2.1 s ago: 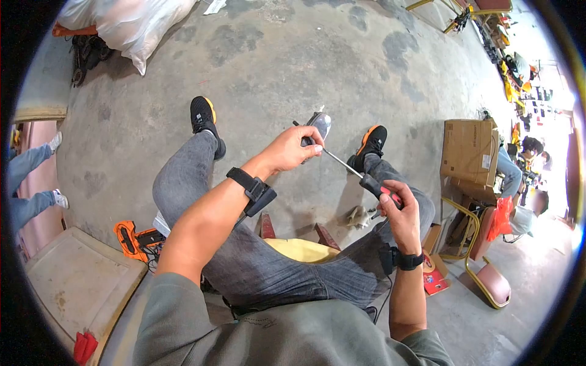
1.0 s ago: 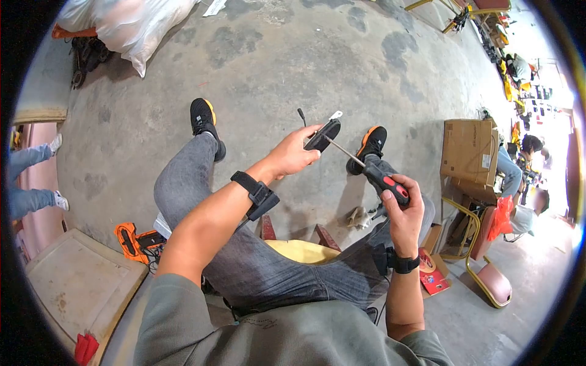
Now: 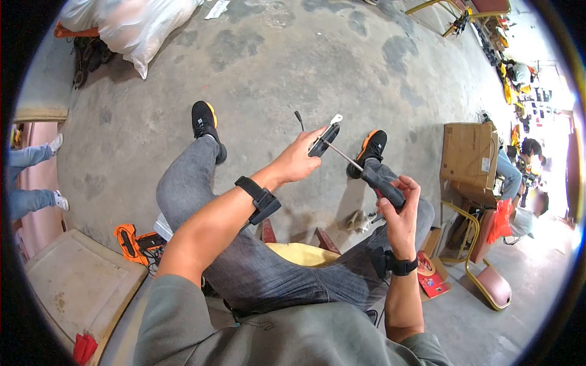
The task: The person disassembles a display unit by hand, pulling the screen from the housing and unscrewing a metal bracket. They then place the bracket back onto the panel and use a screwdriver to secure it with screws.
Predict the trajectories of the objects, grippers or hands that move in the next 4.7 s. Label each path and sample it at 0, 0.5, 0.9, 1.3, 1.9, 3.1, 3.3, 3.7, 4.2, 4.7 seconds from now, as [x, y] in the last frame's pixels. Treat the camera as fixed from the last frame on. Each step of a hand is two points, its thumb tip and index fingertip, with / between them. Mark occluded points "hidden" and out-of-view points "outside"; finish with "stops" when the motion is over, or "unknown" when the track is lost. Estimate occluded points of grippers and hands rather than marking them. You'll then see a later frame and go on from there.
right hand: [387, 193]/[400, 177] [382, 200]/[398, 179] [381, 196]/[393, 183] [380, 198]/[394, 183] [377, 203]/[392, 184] [377, 199]/[393, 180] [381, 198]/[398, 178] [379, 199]/[388, 184] [382, 198]/[396, 179] [380, 198]/[393, 182]

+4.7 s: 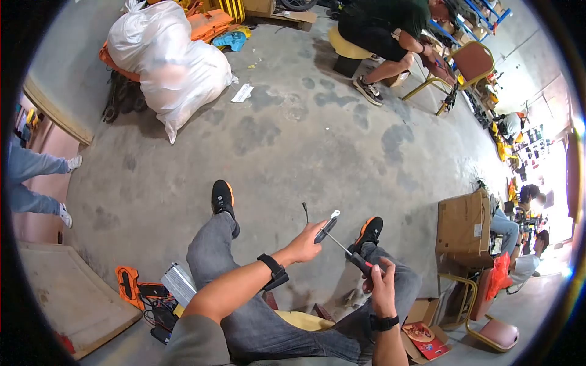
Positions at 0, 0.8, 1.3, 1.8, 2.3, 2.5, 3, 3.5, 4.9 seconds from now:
black oval display unit with metal bracket: [325, 230] [326, 229] [325, 229] [301, 209] [279, 198] [275, 198] [273, 199] [295, 208] [327, 230]
screwdriver with black and red handle: [355, 259] [356, 256] [355, 258] [360, 250] [319, 227] [311, 228] [310, 226] [349, 237] [367, 268]
left hand: [317, 244]/[326, 220] [317, 243]/[325, 220] [316, 243]/[325, 219] [297, 222]/[294, 199] [283, 203]/[288, 198] [279, 204]/[284, 201] [282, 204]/[283, 203] [299, 221]/[304, 217] [327, 244]/[327, 244]
right hand: [370, 272]/[382, 260] [371, 267]/[380, 257] [367, 270]/[377, 259] [374, 257]/[371, 255] [323, 226]/[325, 228] [314, 227]/[317, 229] [314, 226]/[318, 228] [364, 238]/[359, 238] [387, 271]/[379, 269]

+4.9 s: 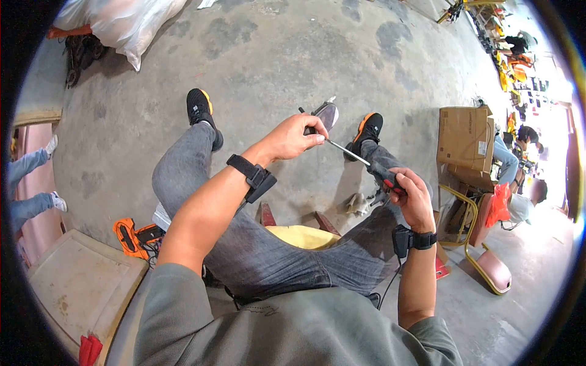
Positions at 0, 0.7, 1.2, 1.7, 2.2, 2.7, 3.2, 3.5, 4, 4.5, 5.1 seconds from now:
screwdriver with black and red handle: [375, 170] [376, 167] [379, 164] [395, 167] [391, 169] [381, 166] [379, 167] [378, 168] [379, 167] [376, 168] [373, 171]
left hand: [324, 139]/[324, 139] [323, 140]/[322, 140] [322, 143]/[322, 143] [312, 108]/[326, 106] [309, 107]/[326, 102] [321, 115]/[328, 104] [324, 118]/[331, 105] [325, 119]/[332, 106] [325, 121]/[330, 112] [327, 123]/[332, 115] [329, 126]/[331, 116]
right hand: [400, 175]/[390, 172] [394, 179]/[392, 169] [395, 179]/[401, 165] [411, 186]/[417, 174] [408, 187]/[415, 174] [398, 185]/[406, 170] [397, 185]/[404, 169] [396, 185]/[404, 170] [399, 182]/[411, 162] [403, 182]/[414, 163] [394, 182]/[405, 165]

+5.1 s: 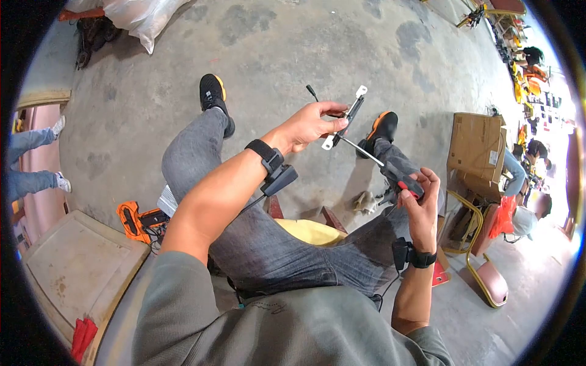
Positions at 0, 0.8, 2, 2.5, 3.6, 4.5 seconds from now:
right hand: [410, 185]/[421, 169] [404, 191]/[408, 177] [403, 191]/[411, 176] [400, 190]/[406, 178] [398, 190]/[405, 176] [406, 184]/[393, 188]

